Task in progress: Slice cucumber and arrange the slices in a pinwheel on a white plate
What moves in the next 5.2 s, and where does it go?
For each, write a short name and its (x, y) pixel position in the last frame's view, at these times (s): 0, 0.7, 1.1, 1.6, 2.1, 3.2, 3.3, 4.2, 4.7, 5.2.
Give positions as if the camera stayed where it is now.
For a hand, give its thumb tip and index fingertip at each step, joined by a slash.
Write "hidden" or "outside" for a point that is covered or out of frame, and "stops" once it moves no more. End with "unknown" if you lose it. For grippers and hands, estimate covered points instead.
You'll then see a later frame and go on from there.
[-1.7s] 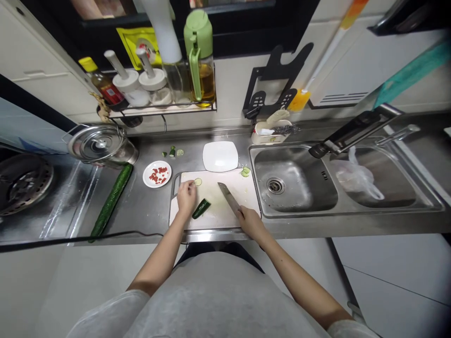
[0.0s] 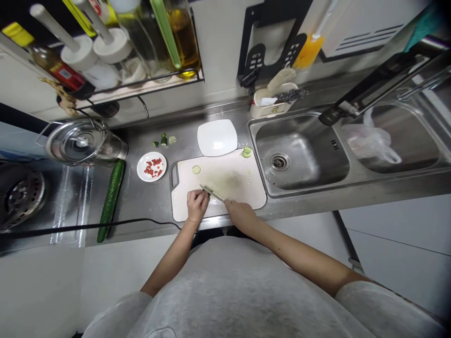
kitchen knife with black handle: (219, 197) (217, 196) (215, 195) (216, 194) (216, 195) (218, 191) (219, 190) (237, 191) (237, 191) (226, 186)
left hand: (206, 195)/(208, 193) (206, 194)/(207, 194) (205, 194)/(207, 194) (206, 194)/(207, 193) (206, 194)/(208, 193) (206, 194)/(208, 191) (205, 193)/(205, 189) (200, 175)/(201, 173) (195, 169)/(196, 166) (203, 194)/(205, 190)
right hand: (233, 208)/(229, 208) (231, 210)/(226, 207) (227, 207)/(223, 204) (229, 209)/(224, 204) (226, 202)/(222, 203) (230, 199)/(225, 198) (231, 196)/(226, 195) (250, 196)/(240, 187) (250, 197)/(242, 188) (232, 195)/(231, 190)

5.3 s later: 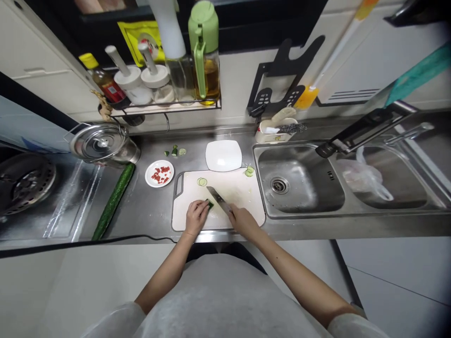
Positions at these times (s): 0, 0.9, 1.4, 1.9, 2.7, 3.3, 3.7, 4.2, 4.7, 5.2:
kitchen knife with black handle: (223, 205) (216, 208) (217, 208) (215, 206) (215, 206) (214, 205) (216, 206) (232, 206) (239, 207) (246, 209)
thin cucumber slice: hidden hidden hidden hidden hidden hidden hidden (222, 201) (217, 200) (209, 183)
left hand: (207, 206)/(209, 202) (207, 206)/(208, 206) (207, 206)/(209, 205) (207, 206)/(209, 206) (207, 206)/(208, 206) (207, 205)/(209, 205) (207, 206)/(209, 204) (221, 210)/(221, 198) (214, 199)/(214, 200) (206, 182)/(206, 181)
right hand: (230, 211)/(229, 208) (227, 219)/(224, 220) (227, 218)/(223, 218) (225, 216)/(222, 218) (225, 218)/(221, 217) (224, 214)/(219, 214) (225, 215)/(221, 214) (240, 210)/(234, 203) (250, 214)/(242, 205) (258, 218)/(251, 209)

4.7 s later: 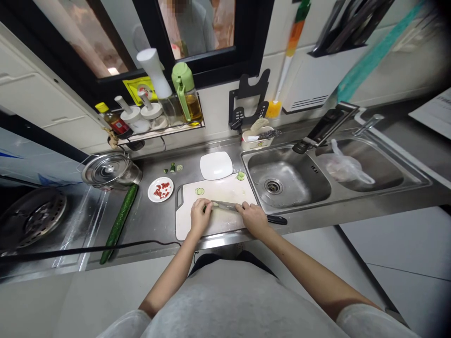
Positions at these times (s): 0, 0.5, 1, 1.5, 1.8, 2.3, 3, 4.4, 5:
kitchen knife with black handle: (235, 207) (242, 209) (234, 207) (223, 210) (220, 214) (218, 215) (217, 214) (214, 211) (212, 210)
thin cucumber slice: (214, 204) (206, 192) stops
left hand: (211, 203)/(211, 204) (202, 190)/(203, 190) (196, 201)/(197, 198) (206, 212)/(208, 208) (207, 213)/(208, 208) stops
right hand: (245, 211)/(237, 206) (252, 215)/(246, 209) (240, 213)/(240, 216) (231, 217)/(230, 219) (231, 223)/(228, 223) (229, 224)/(227, 226) (227, 224)/(224, 224) (223, 219)/(219, 221) (222, 219)/(219, 221)

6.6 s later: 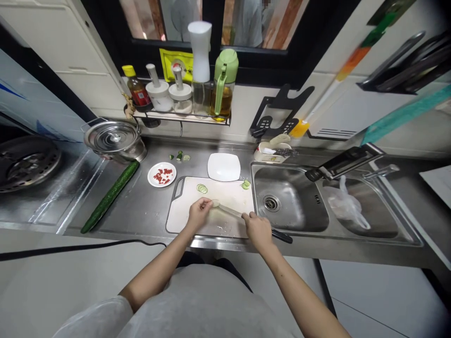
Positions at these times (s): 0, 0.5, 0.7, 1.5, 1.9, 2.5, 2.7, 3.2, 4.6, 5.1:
kitchen knife with black handle: (236, 214) (248, 220) (249, 219) (240, 212) (232, 210) (219, 217) (217, 218) (214, 219) (211, 214) (210, 213)
thin cucumber slice: (215, 204) (211, 192) stops
left hand: (212, 202)/(212, 204) (206, 190)/(210, 189) (204, 188)/(207, 185) (198, 188)/(197, 186) (204, 211)/(206, 208) (204, 212)/(206, 208) (204, 211)/(206, 208) stops
right hand: (248, 220)/(245, 218) (258, 226)/(254, 223) (257, 226)/(254, 223) (247, 221)/(245, 220) (235, 220)/(235, 218) (226, 227)/(224, 226) (224, 228)/(222, 228) (221, 236)/(219, 230) (217, 226)/(214, 224) unknown

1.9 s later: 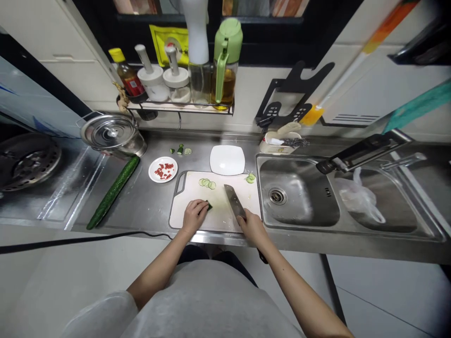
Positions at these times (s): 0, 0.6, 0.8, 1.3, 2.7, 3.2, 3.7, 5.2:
kitchen knife with black handle: (236, 206) (223, 213) (221, 214) (217, 215) (214, 210) (214, 209) (213, 208) (239, 219)
left hand: (207, 207)/(209, 204) (207, 207)/(209, 204) (207, 207)/(209, 204) (207, 207)/(207, 207) (206, 206)/(207, 208) (207, 206)/(207, 207) (207, 206)/(207, 207) (219, 197)/(218, 197)
right hand: (240, 216)/(239, 214) (230, 223)/(228, 222) (228, 225)/(226, 224) (225, 232)/(223, 226) (221, 223)/(217, 220) unknown

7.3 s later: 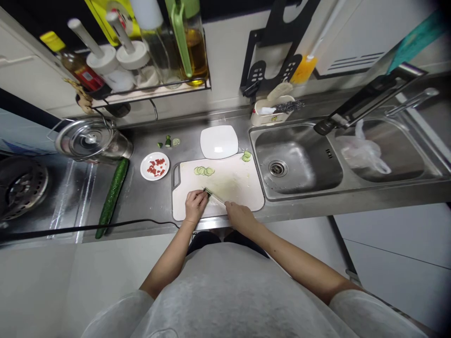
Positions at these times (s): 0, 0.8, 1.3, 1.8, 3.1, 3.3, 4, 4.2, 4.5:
kitchen knife with black handle: (220, 201) (218, 200) (215, 198) (215, 197) (212, 193) (214, 195) (233, 190) (237, 194) (242, 193)
short cut cucumber piece: (202, 196) (202, 197) (202, 197) (202, 196) (203, 196) (204, 196) (200, 200) (199, 202) (198, 204)
left hand: (206, 195)/(208, 194) (206, 196)/(207, 196) (206, 195)/(207, 196) (206, 195)/(207, 195) (206, 195)/(208, 194) (206, 195)/(208, 193) (218, 196)/(218, 187) (221, 197)/(222, 194) (223, 193)/(225, 194)
right hand: (232, 210)/(228, 210) (229, 215)/(225, 210) (226, 212)/(222, 208) (224, 207)/(221, 206) (222, 203)/(219, 203) (224, 203)/(220, 202) (240, 194)/(233, 185) (244, 196)/(237, 188) (252, 197)/(244, 189)

